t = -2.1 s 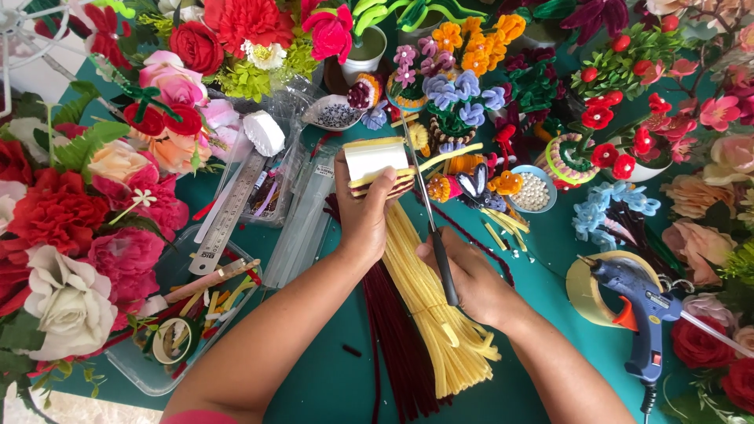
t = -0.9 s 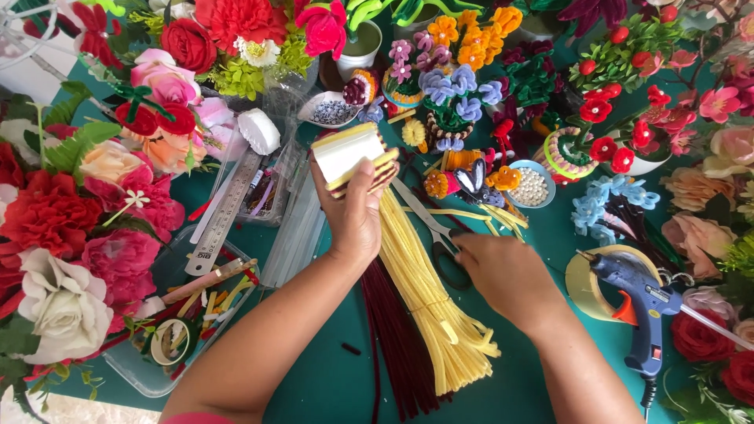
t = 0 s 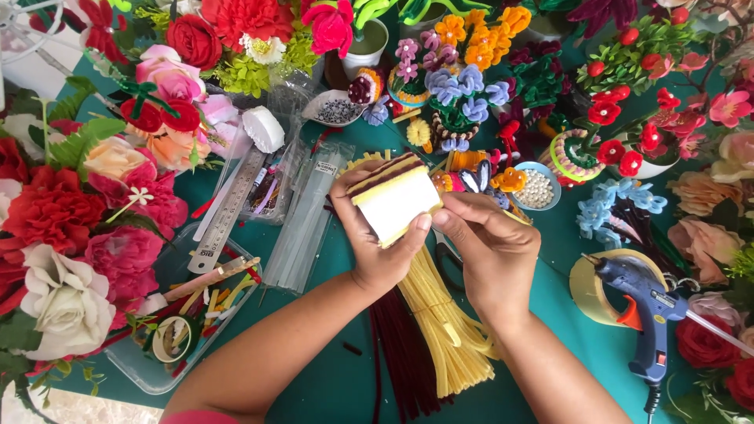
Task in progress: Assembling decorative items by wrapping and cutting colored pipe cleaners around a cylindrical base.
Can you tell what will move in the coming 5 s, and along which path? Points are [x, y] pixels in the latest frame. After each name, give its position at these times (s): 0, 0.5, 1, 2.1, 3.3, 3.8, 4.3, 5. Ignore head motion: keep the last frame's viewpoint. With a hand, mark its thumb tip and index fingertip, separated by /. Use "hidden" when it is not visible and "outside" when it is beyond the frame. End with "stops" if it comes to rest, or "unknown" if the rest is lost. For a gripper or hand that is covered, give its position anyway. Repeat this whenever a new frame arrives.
white cylindrical base with pipe cleaner stripes: [395, 200] [425, 187] [410, 169] [412, 170] [422, 182] [430, 208] [437, 217] [439, 216]
maroon pipe cleaner: hidden hidden hidden [473, 231] [447, 200] [482, 265] [476, 269] [479, 263]
left hand: [431, 214]/[367, 175] [448, 217]/[415, 152] [420, 182]/[393, 143] [421, 182]/[392, 147] [432, 195]/[415, 148] [448, 217]/[445, 171] [455, 227]/[453, 180] [456, 231]/[454, 186]
right hand: [431, 214]/[442, 199] [454, 213]/[451, 204] [464, 217]/[461, 217] [503, 229]/[494, 231] [446, 196]/[446, 190] [442, 213]/[426, 197] [447, 220]/[435, 203] [448, 223]/[438, 216]

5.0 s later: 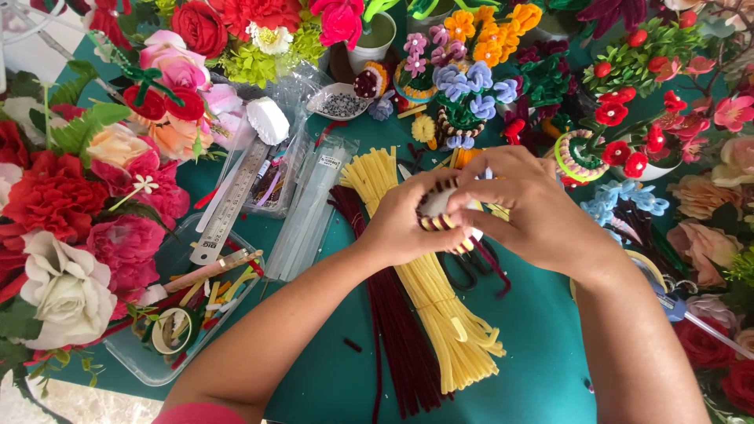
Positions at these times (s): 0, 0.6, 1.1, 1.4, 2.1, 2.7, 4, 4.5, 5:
white cylindrical base with pipe cleaner stripes: [448, 212] [437, 187] [411, 169] [407, 166] [369, 152] [398, 163] [384, 159] [373, 158] [381, 172]
black-handled scissors: [462, 261] [462, 261] [450, 230] [448, 229] [465, 218] [461, 213] [447, 214] [442, 224] [457, 230]
maroon pipe cleaner: [491, 259] [467, 205] [477, 159] [473, 159] [436, 115] [468, 144] [448, 136] hidden hidden
left hand: [465, 228]/[463, 182] [448, 194]/[439, 157] [425, 173]/[407, 145] [421, 170]/[398, 138] [384, 150]/[355, 128] [413, 168]/[382, 136] [403, 165]/[369, 135] [395, 162]/[356, 133] [409, 179]/[360, 149]
right hand: [457, 219]/[448, 212] [468, 201]/[462, 197] [467, 270]/[474, 254] [460, 265]/[478, 253] [461, 271]/[451, 247] [444, 261]/[443, 246] [436, 236]/[432, 256] [447, 246]/[464, 244] [439, 203]/[443, 193]

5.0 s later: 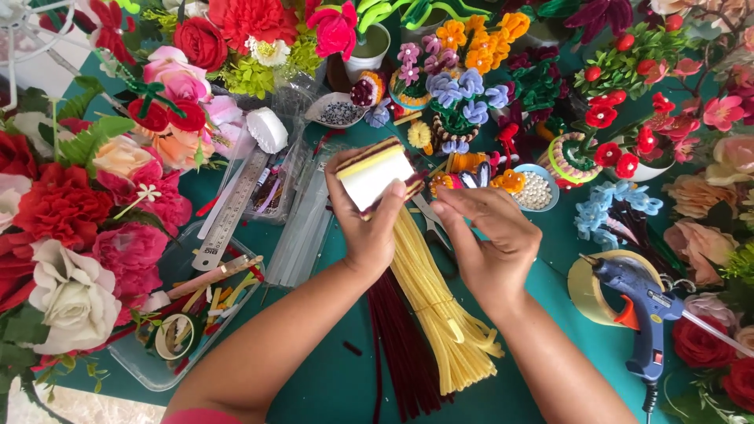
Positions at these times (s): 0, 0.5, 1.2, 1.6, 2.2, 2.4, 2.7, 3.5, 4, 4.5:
white cylindrical base with pipe cleaner stripes: [377, 178] [392, 189] [404, 172] [376, 163] [430, 185] [428, 185] [427, 186] [425, 187] [443, 228] [447, 243]
yellow pipe cleaner: hidden hidden hidden [446, 213] [483, 157] [449, 184] [442, 195] [451, 197] [480, 268] [473, 282]
left hand: [404, 184]/[357, 156] [428, 205]/[372, 169] [428, 194]/[390, 144] [397, 177]/[361, 131] [447, 211]/[413, 136] [447, 210]/[418, 140] [445, 205]/[420, 142] [436, 195]/[424, 148] [465, 241]/[469, 197] [469, 252]/[474, 224]
right hand: [433, 207]/[437, 196] [431, 202]/[439, 186] [462, 198]/[452, 194] [463, 211]/[460, 212] [502, 175]/[494, 174] [472, 189]/[467, 186] [459, 196]/[451, 188] [465, 196]/[454, 186] [466, 234]/[446, 218] [468, 238]/[453, 222]

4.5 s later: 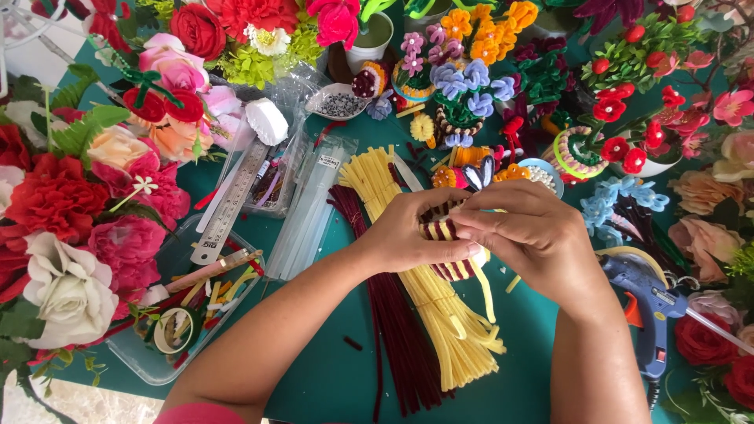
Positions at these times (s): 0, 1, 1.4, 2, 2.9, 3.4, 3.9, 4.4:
white cylindrical base with pipe cleaner stripes: [451, 238] [454, 248] [452, 248] [439, 190] [409, 167] [396, 163] [362, 147] [345, 144]
black-handled scissors: [409, 178] [409, 178] [409, 178] [409, 178] [409, 178] [446, 222] [464, 209] [463, 220]
yellow pipe cleaner: [482, 280] [476, 287] [473, 286] [471, 204] [456, 171] [446, 162] [408, 127] [383, 111]
left hand: [474, 247]/[479, 218] [476, 262]/[477, 233] [474, 266]/[472, 235] [464, 206]/[444, 146] [430, 180]/[404, 140] [425, 173]/[385, 136] [379, 142]/[342, 123] [354, 140]/[324, 127]
right hand: [473, 233]/[458, 217] [471, 243]/[460, 239] [466, 243]/[459, 247] [480, 200]/[483, 196] [490, 223]/[496, 213] [453, 255]/[468, 245] [457, 269]/[454, 245] [460, 272]/[441, 247]

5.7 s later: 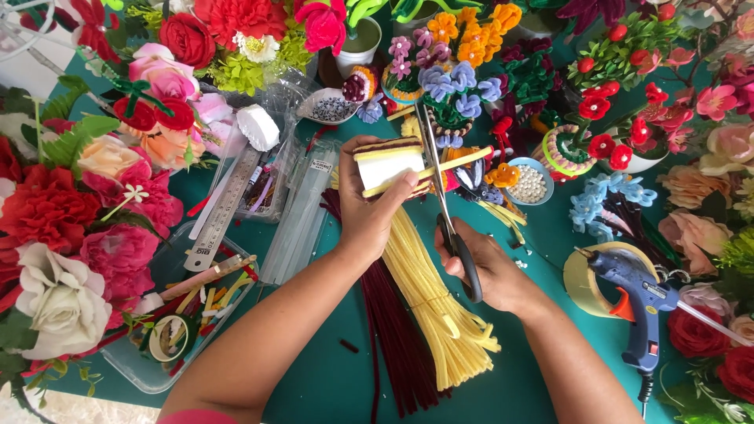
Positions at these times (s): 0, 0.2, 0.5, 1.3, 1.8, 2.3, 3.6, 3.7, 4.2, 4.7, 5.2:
white cylindrical base with pipe cleaner stripes: [390, 167] [389, 167] [387, 168] [366, 162] [371, 168] [386, 190] [332, 142] [336, 142] [419, 183] [422, 189] [424, 196]
black-handled scissors: [445, 217] [443, 215] [440, 216] [437, 226] [426, 234] stops
maroon pipe cleaner: hidden hidden hidden hidden hidden hidden [386, 166] [398, 162] [466, 176] [439, 185] [435, 185]
yellow pipe cleaner: [442, 167] [441, 167] [439, 166] [460, 209] [460, 209] [460, 209] [460, 209] [460, 209] [460, 209] hidden hidden
left hand: [416, 177]/[376, 144] [413, 176]/[373, 142] [412, 175]/[372, 143] [393, 166]/[345, 139] [402, 175]/[351, 148] [422, 201]/[362, 174] [329, 149]/[298, 110] [338, 147]/[296, 109] [434, 198]/[416, 139] [438, 204]/[426, 147] [442, 208]/[435, 155]
right hand: [442, 261]/[435, 254] [444, 251]/[434, 256] [442, 247]/[433, 260] [446, 257]/[464, 259] [442, 233]/[440, 222] [427, 203]/[436, 190] [386, 168]/[384, 163] [406, 155]/[402, 153] [481, 172]/[474, 165] [451, 190]/[446, 181] [450, 192]/[452, 175]

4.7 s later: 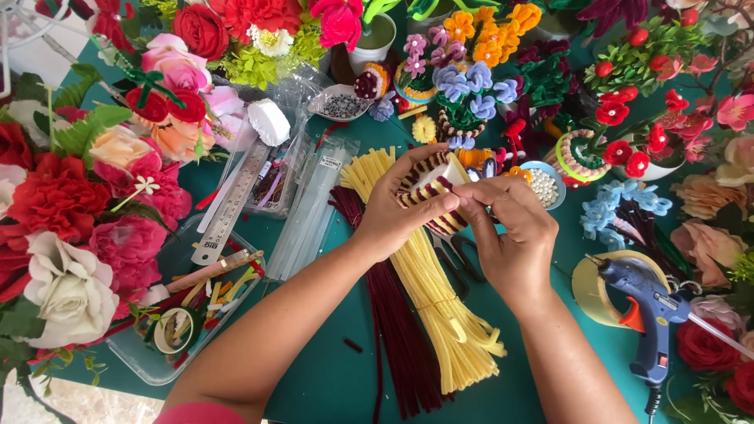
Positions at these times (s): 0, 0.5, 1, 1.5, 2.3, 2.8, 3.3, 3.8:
white cylindrical base with pipe cleaner stripes: [434, 192] [435, 199] [431, 202] [444, 230] [445, 234] [445, 227] [430, 187] [435, 188]
maroon pipe cleaner: [452, 188] [448, 188] [451, 211] [468, 276] [461, 275] [460, 273] [455, 202] [450, 199]
left hand: [450, 207]/[439, 149] [455, 212]/[448, 157] [445, 194]/[446, 160] [460, 230]/[472, 195] [464, 251]/[469, 201] [464, 253]/[469, 195] [429, 179]/[431, 146] [435, 185]/[437, 164]
right hand: [464, 194]/[459, 185] [463, 196]/[466, 178] [473, 205]/[468, 184] [471, 210]/[459, 202] [462, 236]/[458, 227] [463, 237]/[459, 233] [464, 215]/[460, 203] [472, 210]/[462, 203]

